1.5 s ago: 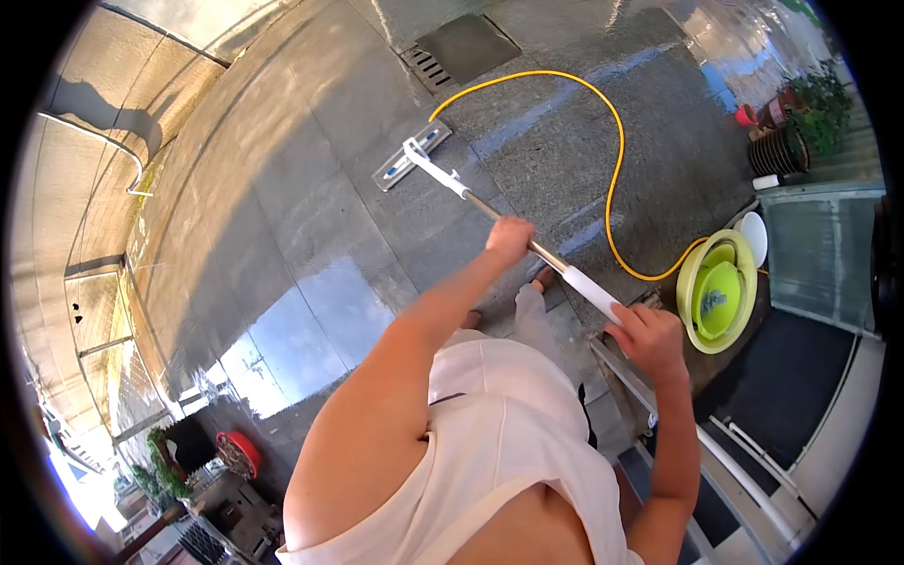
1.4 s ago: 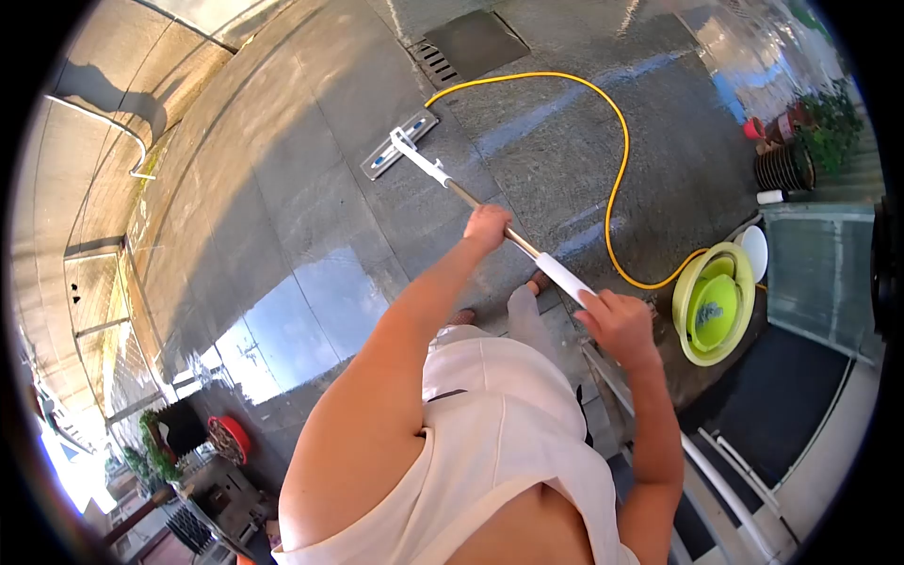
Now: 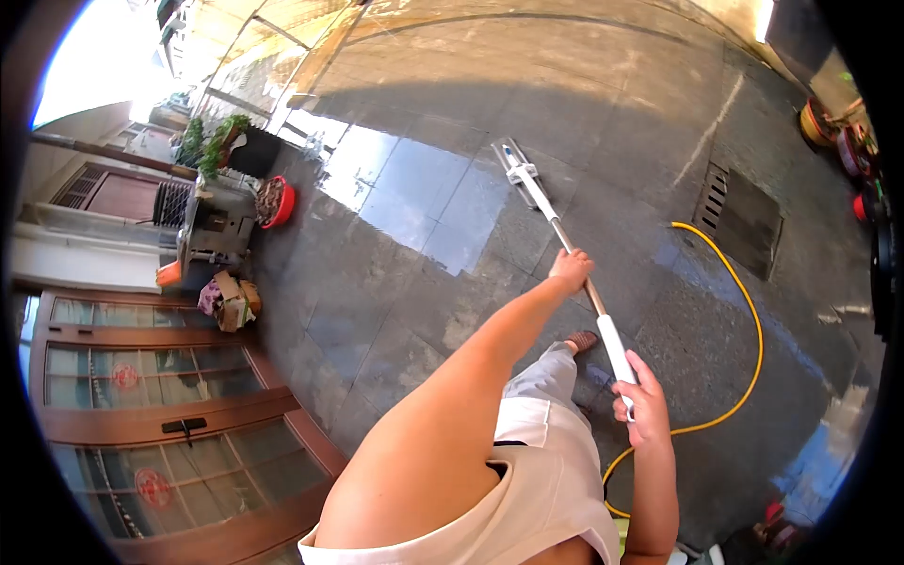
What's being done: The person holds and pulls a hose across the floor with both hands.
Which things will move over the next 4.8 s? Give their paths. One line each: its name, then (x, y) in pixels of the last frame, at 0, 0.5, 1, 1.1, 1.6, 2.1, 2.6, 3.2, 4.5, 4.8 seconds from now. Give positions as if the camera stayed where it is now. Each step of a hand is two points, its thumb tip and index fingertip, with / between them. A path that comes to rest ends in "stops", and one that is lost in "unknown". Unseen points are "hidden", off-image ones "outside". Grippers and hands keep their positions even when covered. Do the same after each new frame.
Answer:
flat mop with white and metal handle: (562, 236) (667, 364) (689, 438) (696, 427) (686, 298) (681, 288) (722, 302) (852, 347) (796, 324) (696, 302)
yellow hose: (760, 339) (760, 339) (760, 339) (760, 339) (760, 339) (760, 339) (760, 339) (760, 339) (664, 278) (588, 293)
left hand: (580, 280)/(587, 271) (663, 436)/(671, 430) (674, 510)/(680, 504) (680, 492)/(686, 486) (675, 345)/(681, 339) (673, 373)/(677, 368) (718, 387)/(726, 386) unknown
right hand: (618, 386)/(627, 353) (645, 559)/(666, 534) outside outside (695, 473)/(702, 451) (687, 501)/(707, 477) (750, 512)/(773, 488) unknown

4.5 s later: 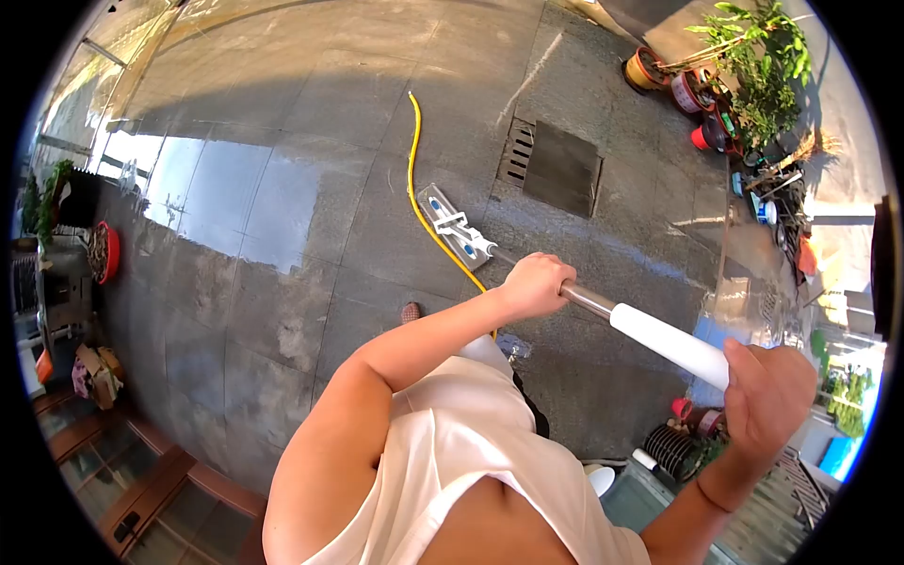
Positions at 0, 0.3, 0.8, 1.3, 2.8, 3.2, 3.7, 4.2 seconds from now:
flat mop with white and metal handle: (582, 297) (441, 300) (328, 292) (322, 281) (175, 304) (142, 263) (138, 285) (187, 396)
yellow hose: (449, 253) (388, 278) (375, 297) stops
left hand: (568, 294)/(561, 289) (467, 286)/(446, 286) (422, 289)/(417, 285) (413, 297)/(407, 290) (236, 319)/(234, 311) (186, 278)/(185, 267) (184, 299)/(184, 286) (239, 431)/(237, 424)
right hand: (730, 372)/(732, 344) (590, 387)/(560, 376) (520, 388)/(507, 350) (507, 364)/(496, 333) (201, 389)/(207, 368) (158, 329)/(164, 307) (150, 377)/(151, 349) (241, 561)/(249, 542)

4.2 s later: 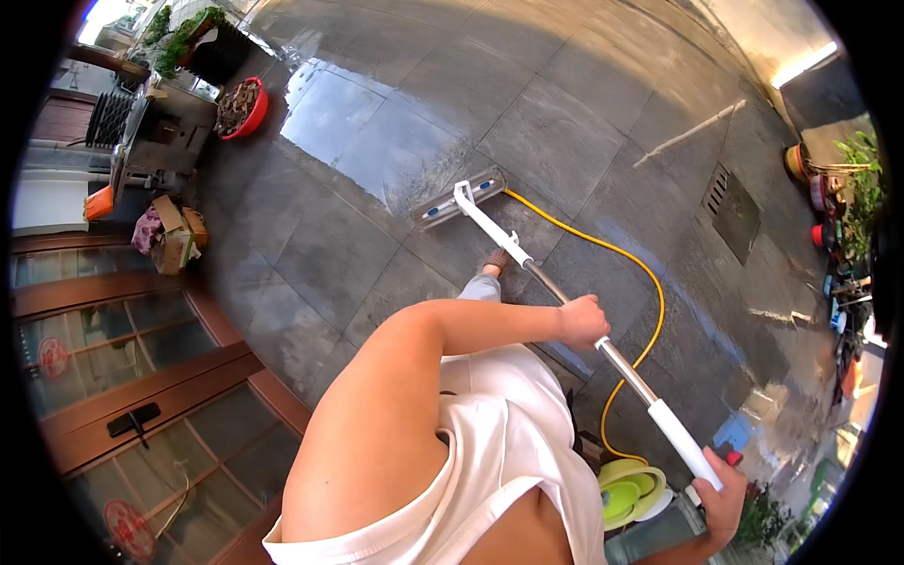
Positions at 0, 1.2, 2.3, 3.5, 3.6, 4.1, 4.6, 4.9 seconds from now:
flat mop with white and metal handle: (547, 282) (348, 84) (353, 20) outside outside (274, 7) (298, 36) (331, 64)
left hand: (587, 344)/(587, 335) (394, 129)/(396, 121) (385, 62)/(385, 58) (349, 5)/outside (326, 9)/outside (286, 72)/(283, 66) (335, 59)/(336, 46) (365, 77)/(373, 70)
right hand: (697, 488)/(709, 454) (396, 130)/(395, 109) (409, 7)/(412, 0) outside outside (294, 14)/(300, 10) (307, 17)/(320, 11) outside

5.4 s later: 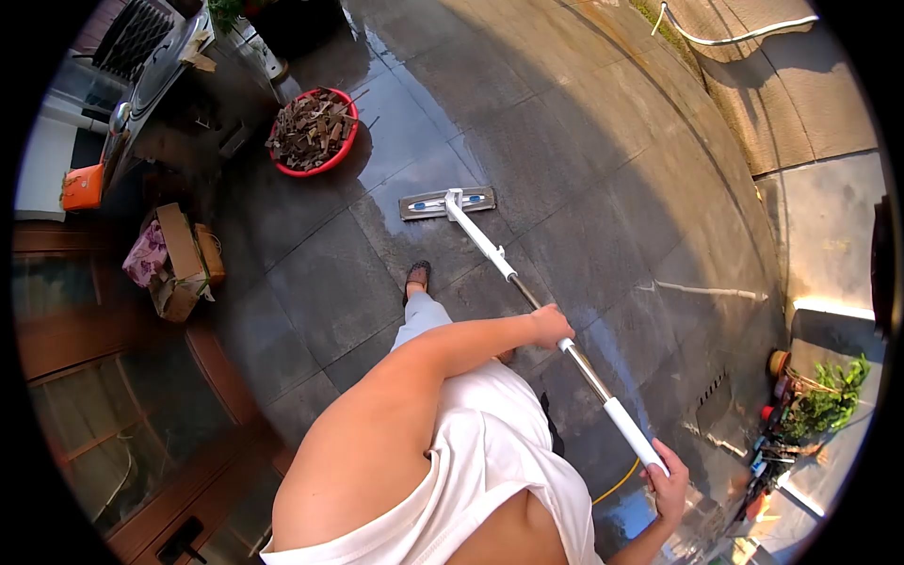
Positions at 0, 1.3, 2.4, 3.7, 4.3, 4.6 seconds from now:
flat mop with white and metal handle: (525, 292) (408, 4) outside (480, 7) (573, 211) (626, 171)
left hand: (551, 348)/(561, 343) (415, 80)/(416, 53) (510, 30)/(514, 30) (475, 66)/(482, 70) (541, 258)/(547, 264) (595, 217)/(604, 224)
right hand: (651, 467)/(656, 443) (445, 45)/(452, 37) outside (521, 19)/(531, 21) (549, 180)/(554, 197) (653, 137)/(653, 150)

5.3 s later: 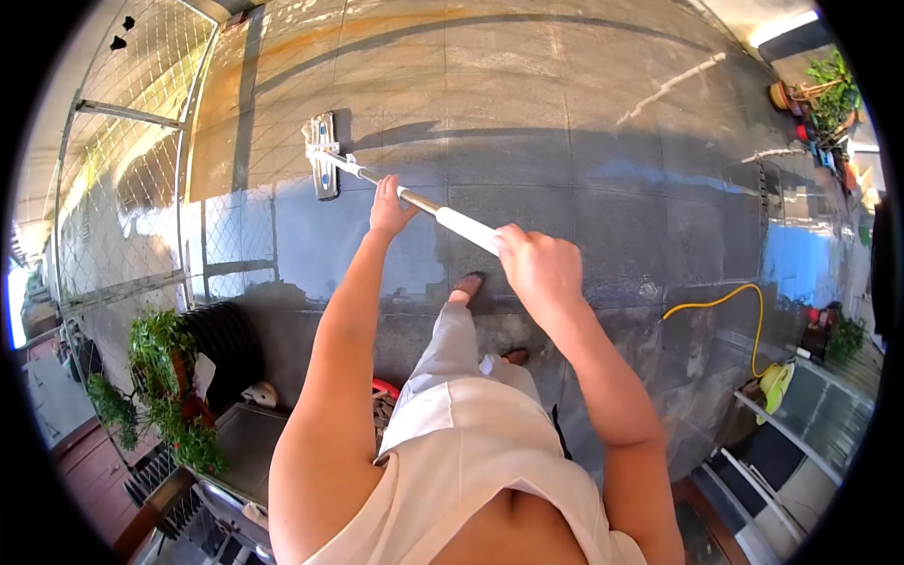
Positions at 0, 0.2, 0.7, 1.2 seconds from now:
flat mop with white and metal handle: (403, 194) (377, 203) (582, 292) (711, 289)
left hand: (414, 207)/(395, 177) (390, 216)/(377, 191) (607, 326)/(610, 319) (703, 334)/(707, 330)
right hand: (500, 244)/(510, 241) (463, 260)/(475, 253) (747, 419)/(744, 416) (776, 436)/(773, 437)

